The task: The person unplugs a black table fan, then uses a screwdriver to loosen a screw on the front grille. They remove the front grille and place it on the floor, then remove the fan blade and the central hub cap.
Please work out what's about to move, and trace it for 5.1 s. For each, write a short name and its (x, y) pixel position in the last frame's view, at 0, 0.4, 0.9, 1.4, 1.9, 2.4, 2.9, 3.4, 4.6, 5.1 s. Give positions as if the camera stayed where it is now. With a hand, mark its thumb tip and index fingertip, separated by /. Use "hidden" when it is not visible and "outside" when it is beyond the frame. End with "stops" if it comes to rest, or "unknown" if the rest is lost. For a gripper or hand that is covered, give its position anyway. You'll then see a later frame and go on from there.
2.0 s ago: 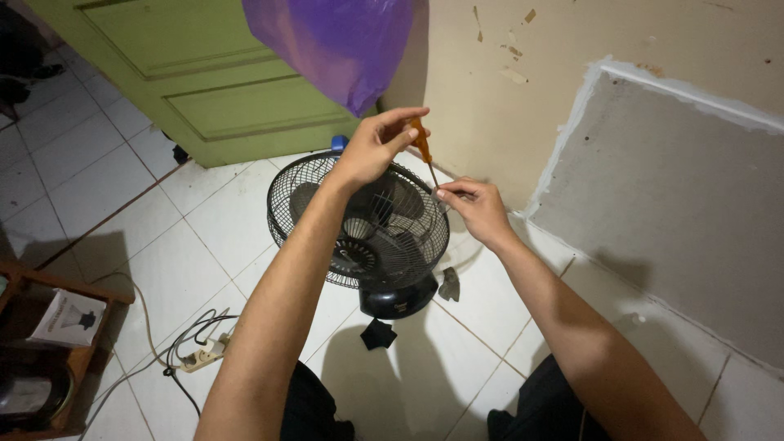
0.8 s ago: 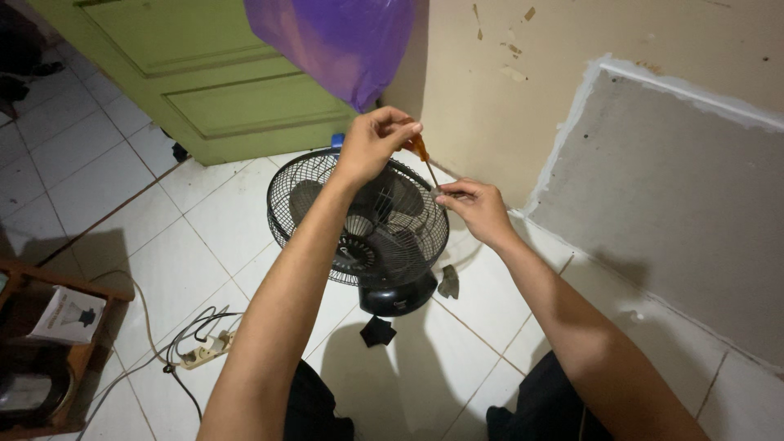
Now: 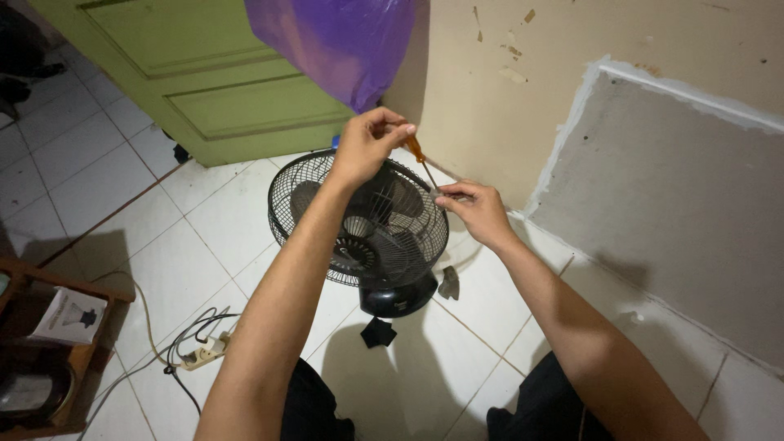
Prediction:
left hand: (411, 128)/(407, 125) (408, 126)/(415, 109) (413, 129)/(416, 112) (406, 126)/(409, 119) (414, 130)/(415, 119) (413, 131)/(406, 126) (407, 129)/(411, 122) (414, 133)/(416, 116) (416, 132)/(419, 119) (414, 132)/(411, 124)

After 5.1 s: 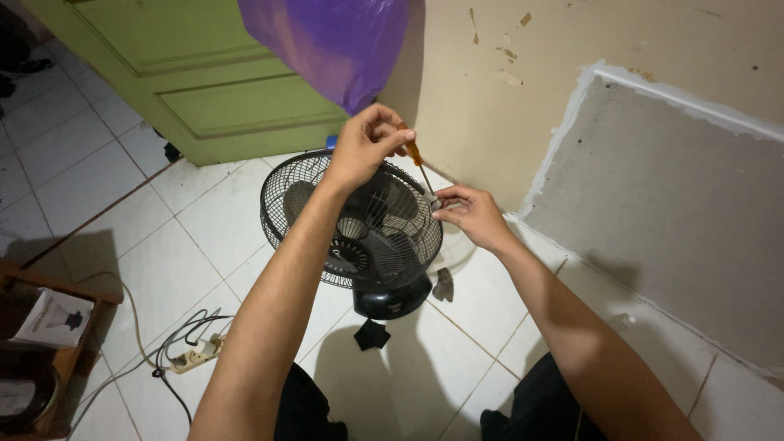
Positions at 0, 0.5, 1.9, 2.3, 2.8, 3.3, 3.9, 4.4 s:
left hand: (410, 133)/(406, 125) (402, 129)/(409, 120) (404, 130)/(402, 129) (397, 131)/(397, 129) (396, 132)/(396, 121) (397, 132)/(395, 120) (399, 135)/(400, 120) (399, 132)/(391, 138)
right hand: (437, 214)/(435, 196) (435, 215)/(435, 197) (441, 210)/(437, 199) (445, 205)/(436, 204) (454, 207)/(435, 210) (447, 211)/(435, 211) stops

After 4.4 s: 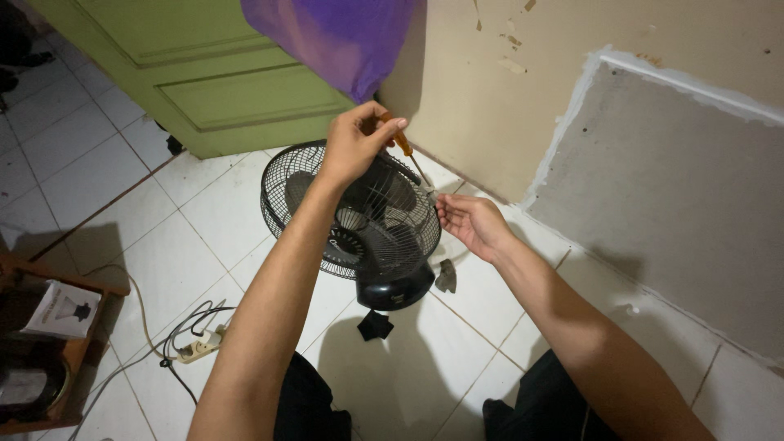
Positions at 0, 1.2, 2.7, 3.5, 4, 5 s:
orange-handled screwdriver: (407, 148) (410, 145) (495, 216) (500, 241) (494, 267) (488, 273)
left hand: (401, 120)/(393, 126) (380, 121)/(388, 122) (402, 156)/(386, 145) (405, 148)/(389, 139) (398, 148)/(385, 142) (394, 146)/(371, 131)
right hand: (449, 197)/(439, 199) (449, 174)/(444, 163) (529, 224)/(530, 221) (526, 255)/(522, 255) (509, 284)/(510, 284) (524, 192)/(520, 190)

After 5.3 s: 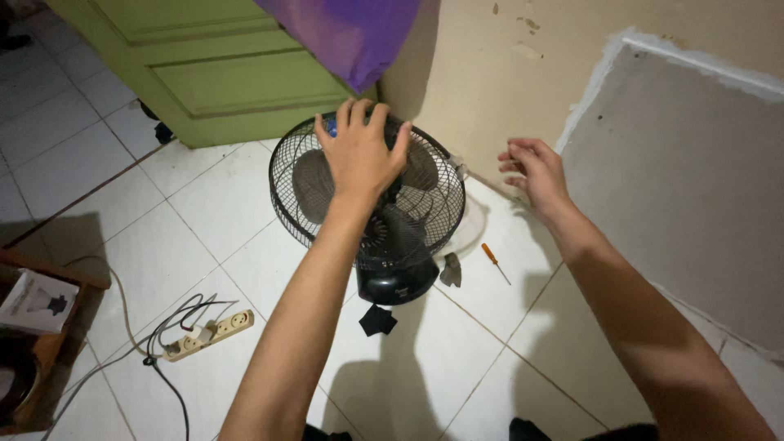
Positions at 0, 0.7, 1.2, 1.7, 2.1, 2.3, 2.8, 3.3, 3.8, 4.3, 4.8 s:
black wire front fan grille: (372, 213) (370, 209) (385, 196) (394, 188) (393, 189) (392, 188) (390, 188) (381, 189) stops
black grille retaining ring with clamp: (462, 179) (469, 179) (476, 162) (482, 150) (480, 151) (479, 150) (480, 148) (478, 154) (477, 161) stops
black table fan: (387, 216) (385, 210) (385, 202) (391, 195) (390, 197) (391, 196) (392, 195) (396, 198) (402, 202) stops
left hand: (403, 128)/(383, 108) (283, 169)/(283, 170) (315, 171)/(289, 166) (328, 170)/(292, 167) (311, 172)/(295, 168) (312, 169)/(296, 167) (326, 176)/(295, 155) (445, 175)/(430, 91) (445, 163)/(423, 102) stops
right hand: (514, 147)/(509, 143) (437, 212)/(450, 138) (455, 178)/(466, 131) (468, 159)/(476, 139) (467, 161)/(483, 145) (467, 160)/(483, 142) (476, 152)/(475, 136) (464, 162)/(467, 135) (455, 166)/(460, 140) (452, 169)/(462, 143) (455, 170)/(462, 146)

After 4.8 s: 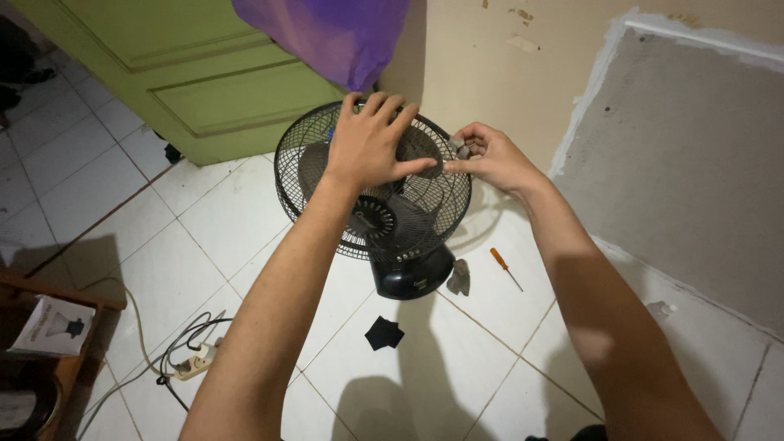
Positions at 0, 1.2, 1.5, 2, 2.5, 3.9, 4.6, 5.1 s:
black grille retaining ring with clamp: (468, 160) (463, 162) (463, 160) (459, 161) (460, 163) (456, 169) stops
left hand: (433, 162)/(410, 105) (431, 167)/(401, 122) (432, 167)/(400, 123) (429, 165)/(398, 121) (429, 168)/(399, 121) (435, 158)/(415, 120) stops
right hand: (448, 169)/(453, 143) (461, 170)/(463, 157) (461, 169)/(464, 157) (444, 180)/(462, 160) (447, 183)/(462, 162) (445, 176)/(457, 168) (436, 210)/(460, 185) (436, 211)/(456, 199)

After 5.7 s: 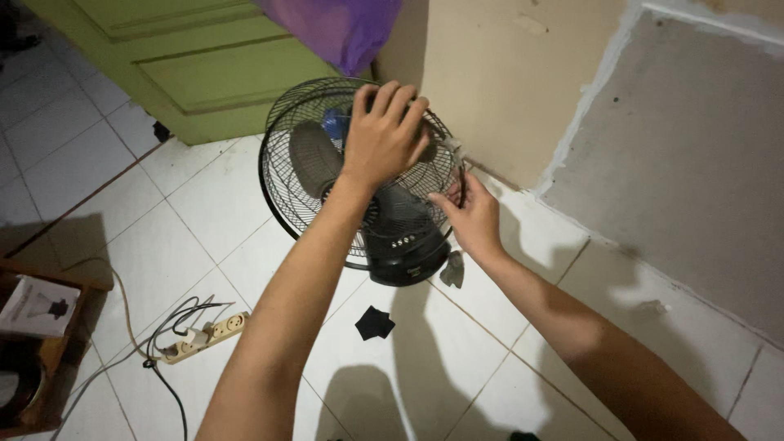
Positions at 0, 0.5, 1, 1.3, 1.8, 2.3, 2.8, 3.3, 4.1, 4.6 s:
black wire front fan grille: (358, 194) (364, 191) (374, 217) (386, 211) (383, 217) (388, 208) (387, 210) (390, 212) (418, 216) (426, 199)
black grille retaining ring with clamp: (461, 167) (463, 169) (443, 181) (427, 187) (434, 190) (454, 183) (449, 171) (453, 182) (495, 134) (584, 124)
left hand: (425, 128)/(422, 99) (415, 143)/(401, 124) (368, 197)/(363, 165) (383, 209)/(356, 172) (387, 217)/(341, 168) (387, 221)/(352, 188) (378, 225)/(341, 189) (377, 225)/(339, 182) (384, 205)/(356, 179) (377, 199)/(338, 181)
right hand: (433, 195)/(449, 180) (441, 185)/(456, 166) (430, 185)/(452, 160) (416, 197)/(444, 154) (421, 196)/(443, 162) (429, 202)/(457, 156) (425, 207)/(446, 157) (435, 203)/(459, 157) (492, 134)/(499, 157) (590, 123)/(571, 137)

